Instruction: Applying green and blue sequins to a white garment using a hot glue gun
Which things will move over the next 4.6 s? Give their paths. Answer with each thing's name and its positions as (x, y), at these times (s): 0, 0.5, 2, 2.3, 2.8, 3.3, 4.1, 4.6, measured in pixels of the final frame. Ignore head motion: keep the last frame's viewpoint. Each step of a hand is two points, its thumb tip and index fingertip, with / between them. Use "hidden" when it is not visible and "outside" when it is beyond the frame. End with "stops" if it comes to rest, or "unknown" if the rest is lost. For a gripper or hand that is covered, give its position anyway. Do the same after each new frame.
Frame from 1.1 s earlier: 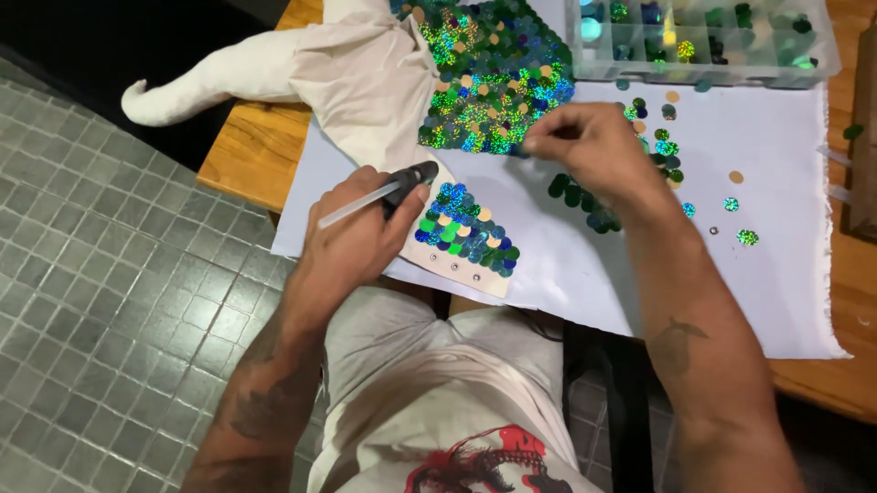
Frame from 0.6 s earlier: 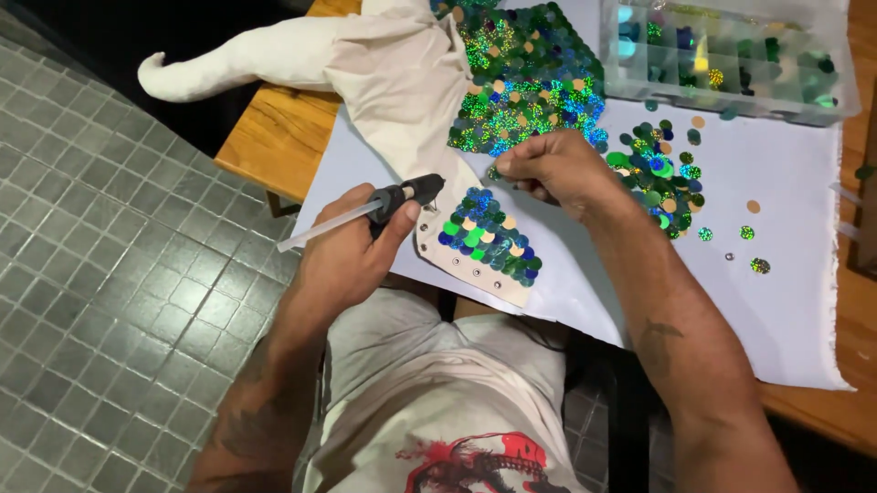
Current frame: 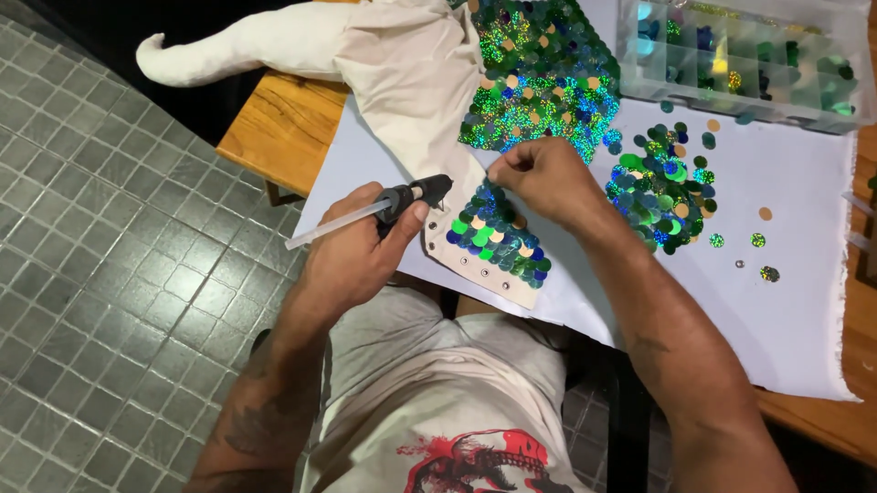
black hot glue gun: (411, 199) (406, 200) (413, 143) (402, 176) (413, 194) (418, 200) (419, 120) (447, 23)
white sequined garment with stuffed horns: (438, 103) (438, 103) (442, 96) (445, 107) (447, 123) (447, 119) (453, 106) (458, 20)
left hand: (419, 200)/(386, 228) (412, 208)/(379, 236) (432, 150)/(443, 168) (421, 187)/(422, 201) (433, 200)/(435, 207) (438, 200)/(444, 210) (442, 132)/(436, 122) (471, 26)/(440, 65)
right hand: (498, 177)/(492, 174) (491, 181)/(492, 175) (506, 295)/(514, 257) (531, 294)/(537, 275) (520, 302)/(521, 275) (485, 248)/(474, 237) (529, 167)/(518, 134) (539, 86)/(529, 51)

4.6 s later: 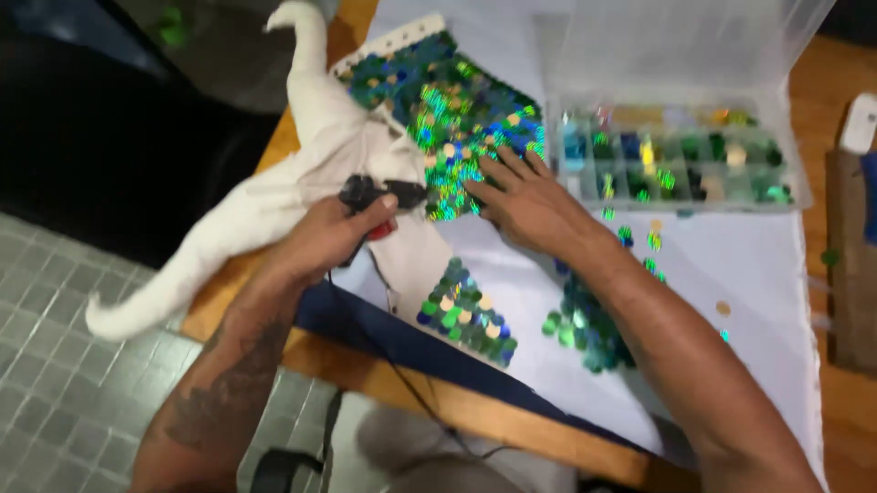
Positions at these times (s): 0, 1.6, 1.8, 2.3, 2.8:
black hot glue gun: (380, 193) hidden (508, 394) (489, 418) (481, 420)
white sequined garment with stuffed horns: (397, 162) (387, 187) (380, 191) stops
left hand: (399, 200)/(382, 222) (388, 257)/(373, 259) (368, 264)/(352, 271) (379, 280)/(357, 268) (409, 318)/(425, 256)

